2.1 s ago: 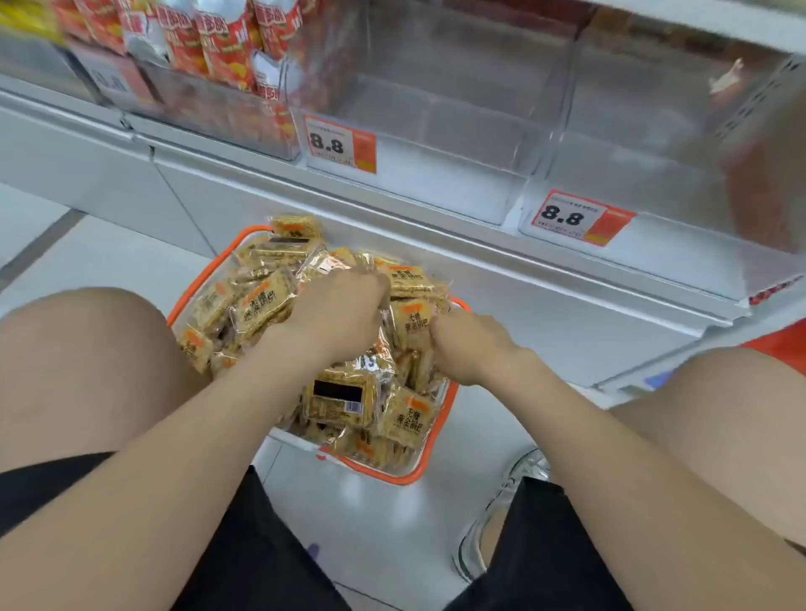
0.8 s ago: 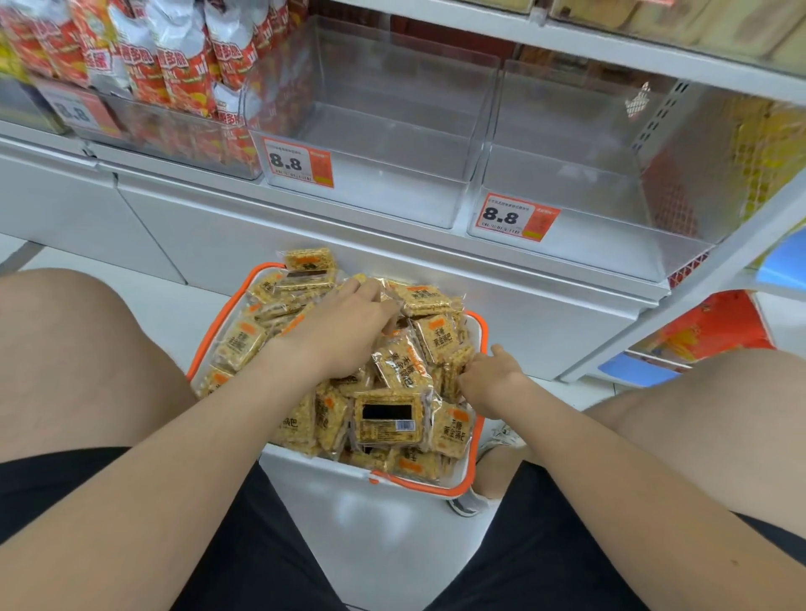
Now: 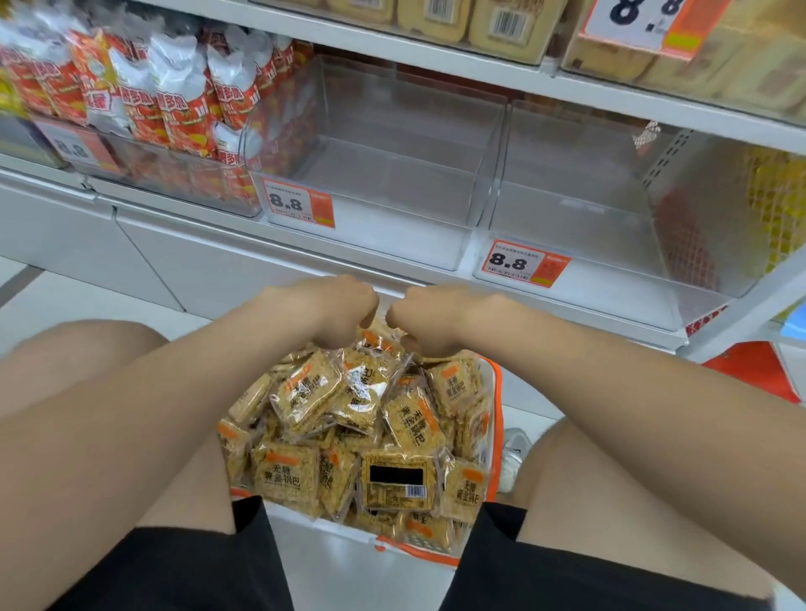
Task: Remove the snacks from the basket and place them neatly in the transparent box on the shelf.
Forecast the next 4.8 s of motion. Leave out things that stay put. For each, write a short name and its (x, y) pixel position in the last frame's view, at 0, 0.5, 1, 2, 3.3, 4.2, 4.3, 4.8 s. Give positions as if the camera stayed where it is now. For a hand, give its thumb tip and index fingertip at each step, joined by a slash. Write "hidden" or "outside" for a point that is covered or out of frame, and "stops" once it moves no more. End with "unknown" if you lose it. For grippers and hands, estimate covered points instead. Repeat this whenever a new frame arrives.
golden rice cracker packet: (382, 340) (373, 334) (390, 328) (357, 183) (346, 133) (353, 130) stops
golden rice cracker packet: (363, 384) (363, 384) (363, 384) (363, 384) (363, 384) (363, 384) (363, 384) (337, 391)
left hand: (345, 321)/(365, 320) (349, 365)/(345, 350) (357, 351)/(346, 317) (300, 158)/(296, 126) (324, 168)/(298, 197) (283, 296)/(264, 294) (285, 301)/(271, 297) (291, 303)/(296, 296)
right hand: (405, 332)/(410, 330) (381, 350)/(399, 339) (408, 308)/(403, 309) (367, 155)/(385, 168) (368, 141)/(353, 120) (324, 223)/(327, 236) (336, 292)/(332, 299) (336, 361)/(352, 346)

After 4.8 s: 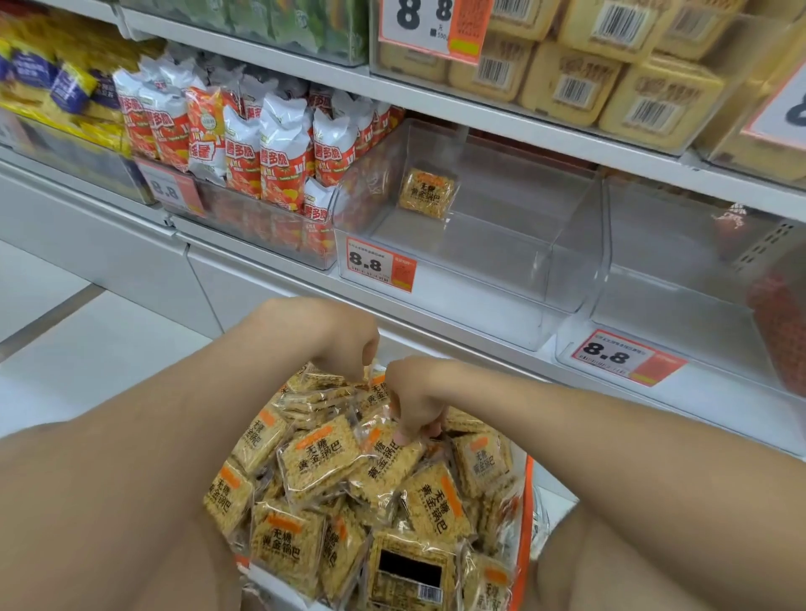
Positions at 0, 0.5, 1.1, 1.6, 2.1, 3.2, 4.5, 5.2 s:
golden rice cracker packet: (384, 464) (395, 358) (418, 226) (429, 214) (421, 198) (421, 188) (428, 186) (428, 186)
left hand: (362, 373)/(364, 362) (379, 369)/(374, 320) (378, 205)/(356, 189) (400, 226)/(383, 250) (408, 226)/(380, 250) (409, 226)/(383, 252) (327, 346)/(327, 351) (342, 324)/(370, 324)
right hand: (400, 442)/(419, 426) (432, 331)/(433, 336) (449, 207)/(453, 232) (440, 215)/(448, 212) (423, 211)/(458, 185) (425, 183)/(473, 168) (373, 387)/(377, 368) (389, 397)/(381, 375)

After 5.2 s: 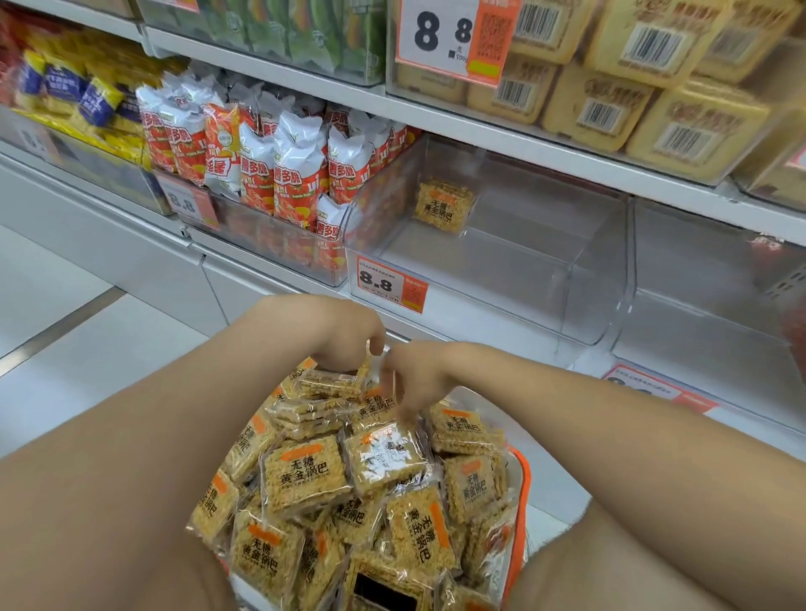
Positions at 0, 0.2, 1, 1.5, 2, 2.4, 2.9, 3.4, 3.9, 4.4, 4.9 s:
golden rice cracker packet: (384, 456) (384, 455) (412, 299) (437, 242) (448, 242) (438, 216) (432, 210) stops
golden rice cracker packet: (463, 427) (463, 427) (463, 427) (463, 427) (463, 427) (463, 427) (463, 427) (463, 427) (425, 418) (425, 402) (403, 290)
left hand: (349, 346)/(379, 345) (357, 342)/(378, 345) (395, 255)/(395, 281) (400, 200)/(413, 220) (401, 249)/(400, 264) (407, 255)/(390, 278) (409, 254)/(402, 270) (385, 328)/(377, 331) (387, 377)/(384, 378) (360, 335)/(376, 346) (378, 256)/(386, 266)
right hand: (396, 422)/(389, 398) (389, 447)/(405, 411) (445, 264)/(440, 277) (475, 216)/(451, 231) (455, 232)/(470, 230) (465, 216)/(474, 212) (469, 220)/(471, 219) (424, 292)/(413, 311) (445, 432)/(448, 415) (415, 424)/(439, 393) (389, 284)/(409, 249)

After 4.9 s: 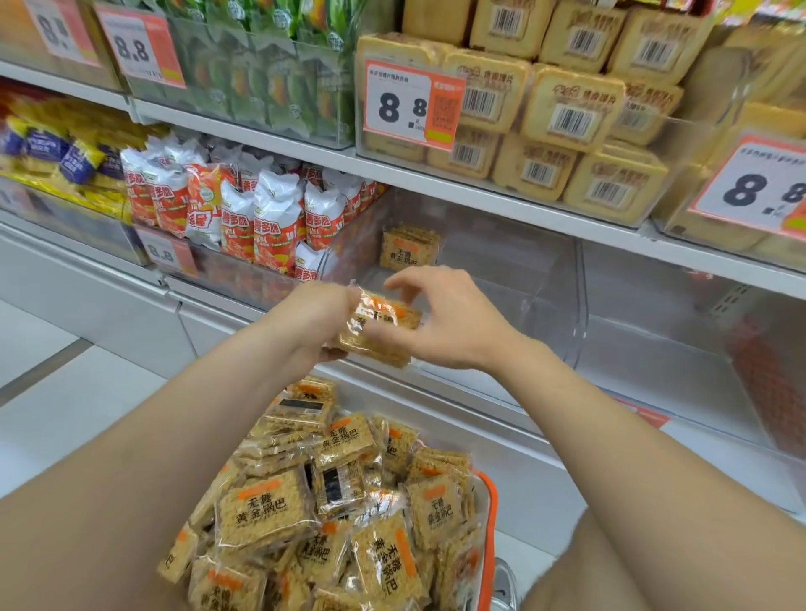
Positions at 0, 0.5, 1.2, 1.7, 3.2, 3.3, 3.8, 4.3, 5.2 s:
golden rice cracker packet: (378, 328) (389, 306) (413, 280) (396, 258) (386, 261) (386, 261) (386, 261) (386, 261) hidden
golden rice cracker packet: (345, 440) (345, 440) (345, 440) (345, 440) (337, 443) (335, 444) (318, 376) (358, 292) (394, 265)
left hand: (353, 297)/(361, 306) (356, 287)/(374, 277) (366, 294)/(377, 303) (374, 292)/(381, 309) (307, 380)/(326, 384) (306, 374)/(327, 379) (318, 339)/(314, 354) (319, 246)/(351, 275) (371, 294)/(372, 304)
right hand: (365, 322)/(382, 289) (433, 283)/(420, 280) (432, 276)/(434, 264) (425, 257)/(439, 245) (360, 466)/(353, 427) (360, 473)/(346, 425) (329, 418)/(356, 356) (358, 327)/(362, 258) (415, 269)/(425, 261)

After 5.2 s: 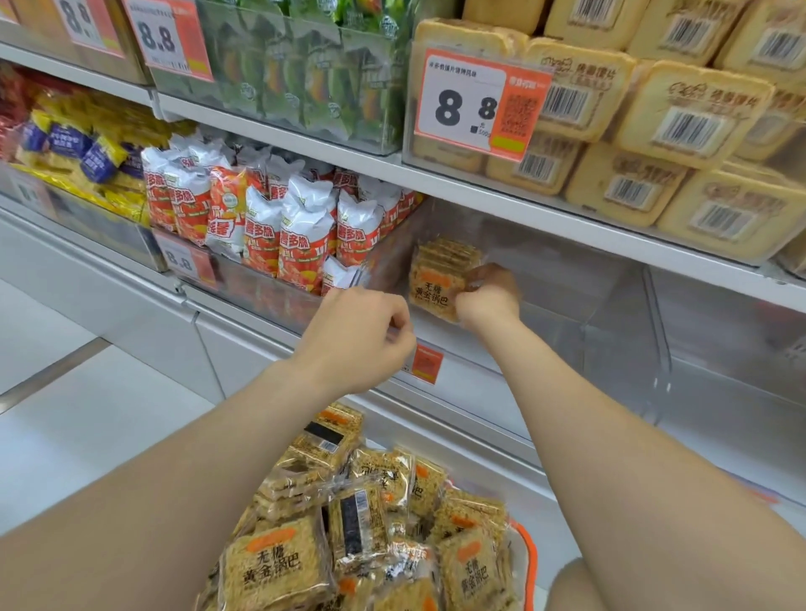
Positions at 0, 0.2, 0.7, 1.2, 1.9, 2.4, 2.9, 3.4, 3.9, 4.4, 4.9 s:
golden rice cracker packet: hidden hidden hidden hidden hidden hidden (338, 439) (360, 458) (435, 382) (439, 320) (444, 319)
left hand: (411, 324)/(409, 334) (409, 323)/(409, 335) (406, 322)/(407, 335) (399, 313)/(402, 317) (389, 375)/(357, 389) (336, 426)/(341, 434) (315, 503)/(338, 465) (359, 394)/(373, 391) (398, 295)/(394, 306) (391, 294)/(376, 280) (372, 325)/(392, 317)
right hand: (454, 290)/(464, 281) (450, 285)/(477, 269) (421, 286)/(460, 264) (419, 292)/(485, 275) (460, 276)/(473, 283) (424, 281)/(421, 275) (374, 395)/(380, 398) (427, 372)/(409, 386) (416, 323)/(430, 278) (447, 295)/(456, 292) (453, 319)/(475, 313)

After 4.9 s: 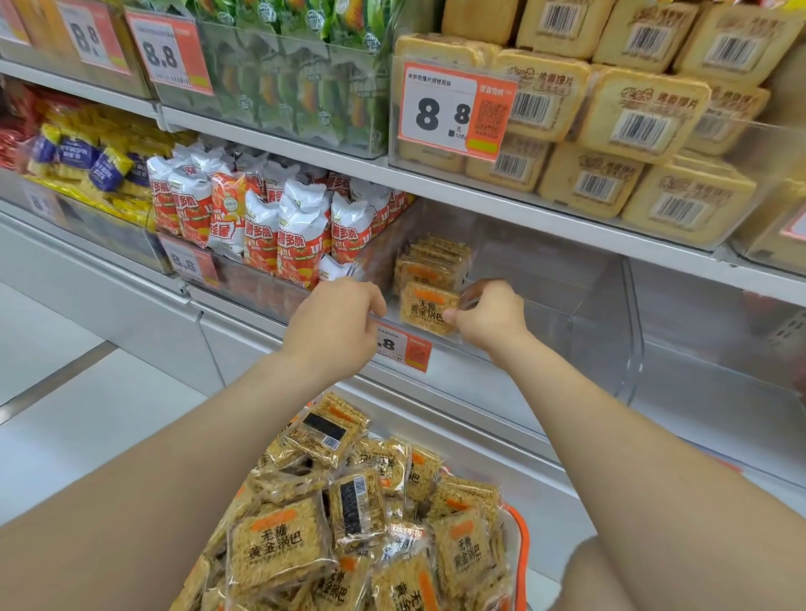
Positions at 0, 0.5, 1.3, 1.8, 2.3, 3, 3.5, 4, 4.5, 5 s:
golden rice cracker packet: (429, 309) (414, 290) (419, 293) (425, 297) (425, 297) (425, 297) (425, 297) (425, 297) hidden hidden
golden rice cracker packet: (326, 430) (326, 430) (326, 430) (341, 423) (340, 418) (400, 372) (403, 320) (444, 277) (415, 307) (413, 300)
left hand: (364, 317)/(383, 310) (377, 316)/(383, 310) (351, 374)/(339, 382) (338, 457)/(358, 405) (367, 465)/(365, 421) (373, 298)/(402, 351) (370, 290)/(380, 283) (380, 289)/(378, 285) (387, 328)/(393, 314) (387, 328)/(393, 316)
right hand: (443, 312)/(464, 306) (437, 291)/(465, 286) (393, 292)/(410, 305) (380, 424)/(399, 427) (381, 420)/(394, 417) (426, 332)/(410, 299) (428, 308)/(420, 307) (467, 271)/(487, 269) (421, 313)/(450, 294) (410, 315)/(438, 296)

